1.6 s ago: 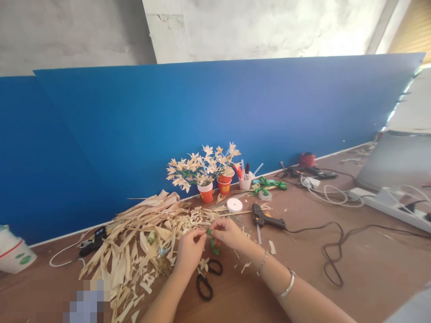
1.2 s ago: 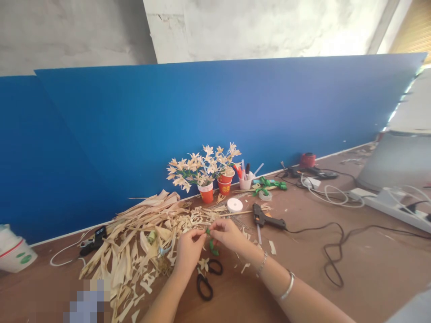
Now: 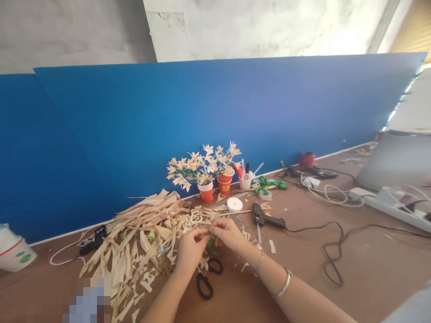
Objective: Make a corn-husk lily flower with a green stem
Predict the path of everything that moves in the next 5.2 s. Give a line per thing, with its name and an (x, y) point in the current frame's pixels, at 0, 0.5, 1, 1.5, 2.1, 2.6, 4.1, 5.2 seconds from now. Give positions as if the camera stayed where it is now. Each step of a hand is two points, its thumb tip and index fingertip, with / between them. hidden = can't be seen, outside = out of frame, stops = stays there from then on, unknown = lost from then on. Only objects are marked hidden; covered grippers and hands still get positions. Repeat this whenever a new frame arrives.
green ribbon piece: (211, 240) (212, 237) (214, 237) (210, 236) (213, 242) (214, 241) (214, 238) (205, 226)
left hand: (208, 236)/(210, 234) (210, 239)/(210, 239) (215, 242)/(213, 239) (211, 234)/(209, 233) (210, 236)/(211, 235) (212, 236)/(212, 235) (212, 234)/(211, 240) (197, 221)/(195, 224)
right hand: (212, 231)/(212, 235) (213, 230)/(213, 235) (212, 227)/(214, 235) (208, 230)/(212, 232) (210, 231)/(214, 235) (211, 230)/(213, 234) (214, 227)/(210, 231) (221, 274)/(208, 261)

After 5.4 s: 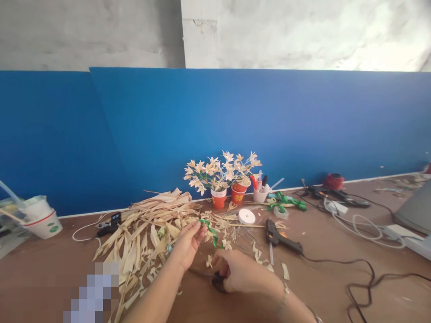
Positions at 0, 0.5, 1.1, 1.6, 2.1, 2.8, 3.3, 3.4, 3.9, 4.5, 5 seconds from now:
green ribbon piece: (211, 230) (207, 228) (208, 232) (211, 231) (210, 233) (210, 233) (209, 237) stops
black-handled scissors: (217, 281) (238, 242) (230, 249) (222, 247) stops
left hand: (202, 224)/(201, 224) (203, 224)/(201, 224) (207, 230)/(202, 228) (210, 233)/(207, 231) (208, 231)/(205, 231) (209, 233)/(206, 232) (209, 231)/(204, 229) (209, 232)/(203, 223) (212, 232)/(209, 239) (212, 235)/(209, 242) (212, 236)/(209, 242)
right hand: (226, 289)/(214, 269) (247, 258)/(234, 247) (230, 258)/(226, 248) (218, 254)/(216, 244) (215, 250)/(214, 246) stops

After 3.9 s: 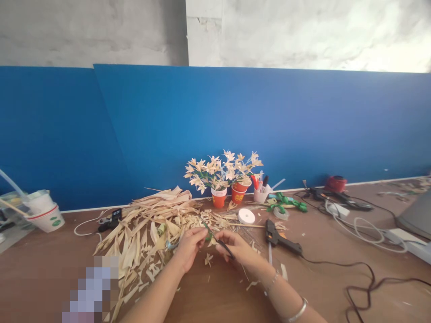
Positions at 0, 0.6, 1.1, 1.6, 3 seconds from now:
green ribbon piece: (208, 236) (209, 237) (209, 237) (210, 237) (200, 230)
black-handled scissors: (222, 244) (221, 244) (221, 242) (220, 242) (229, 262)
right hand: (216, 248)/(215, 243) (214, 246)/(214, 242) (214, 247)/(214, 243) (214, 246)/(215, 240) (236, 276)/(227, 260)

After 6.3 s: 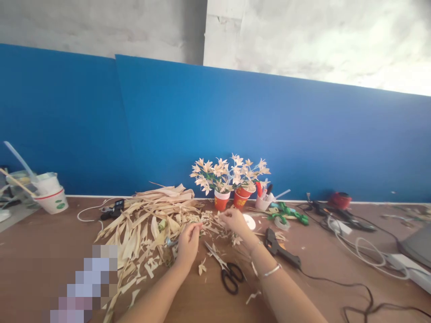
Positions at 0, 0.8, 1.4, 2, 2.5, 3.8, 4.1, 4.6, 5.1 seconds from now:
green ribbon piece: (199, 231) (197, 234) (196, 234) (209, 241) (209, 242) (210, 245) (210, 245) (211, 246) (205, 240)
corn-husk flower on a thin stem: (206, 218) (208, 223) (205, 223) (209, 230) (209, 230) (211, 233) stops
left hand: (200, 226)/(204, 226) (206, 231)/(206, 234) (208, 229)/(206, 235) (212, 236)/(213, 236) (212, 236)/(213, 237) (214, 238)/(213, 243) (214, 236)/(216, 240) (217, 238)/(216, 247) (216, 238)/(214, 242)
right hand: (222, 216)/(223, 221) (239, 239)/(240, 245) (241, 251)/(238, 251) (215, 249)/(217, 250) (214, 252)/(215, 251) (214, 246)/(215, 251) (213, 248)/(215, 252) (213, 245)/(215, 251) (216, 242)/(217, 238)

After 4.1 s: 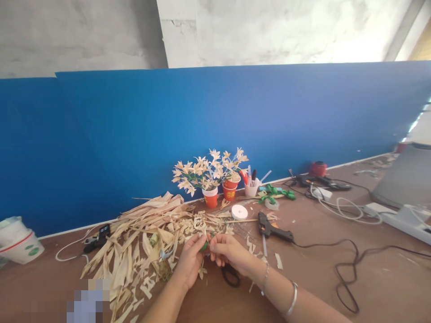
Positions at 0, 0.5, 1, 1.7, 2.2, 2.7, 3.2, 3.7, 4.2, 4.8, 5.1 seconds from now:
green ribbon piece: (205, 246) (206, 247) (200, 242) (206, 235) (201, 248) (200, 249) (202, 252) stops
black hot glue gun: (269, 228) (269, 228) (269, 228) (264, 220) (261, 216) (232, 231) (226, 236) stops
right hand: (208, 247)/(212, 250) (207, 245)/(212, 249) (209, 241)/(211, 236) (250, 227)/(248, 223) (268, 225)/(266, 218) (228, 239)/(227, 238) (221, 243)/(223, 242) (222, 242)/(225, 242) stops

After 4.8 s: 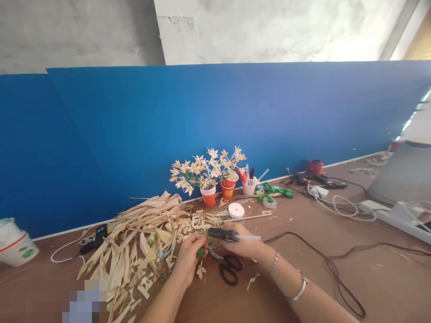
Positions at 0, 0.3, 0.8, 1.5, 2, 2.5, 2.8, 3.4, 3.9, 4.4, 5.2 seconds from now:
green ribbon piece: (201, 251) (201, 251) (201, 251) (201, 251) (203, 242) (205, 234) (202, 238) (210, 241) (216, 236) (216, 238) (213, 241)
black hot glue gun: (224, 235) (224, 235) (224, 235) (224, 236) (224, 236) (231, 230) (257, 216) (262, 222) stops
left hand: (208, 237)/(206, 241) (207, 237)/(206, 241) (208, 237)/(205, 242) (207, 237)/(205, 242) (208, 239)/(206, 244) (202, 233)/(202, 237) (198, 232)/(198, 233) (202, 236)/(200, 237) (202, 235)/(200, 234) (204, 236)/(202, 236) (205, 235)/(203, 237)
right hand: (220, 240)/(225, 243) (220, 241)/(225, 244) (221, 240)/(226, 243) (224, 241)/(226, 243) (219, 244)/(225, 246) (233, 236)/(232, 233) (263, 222)/(256, 213) (220, 238)/(211, 237) (223, 241)/(213, 228) (222, 242)/(212, 232) (211, 233)/(215, 236)

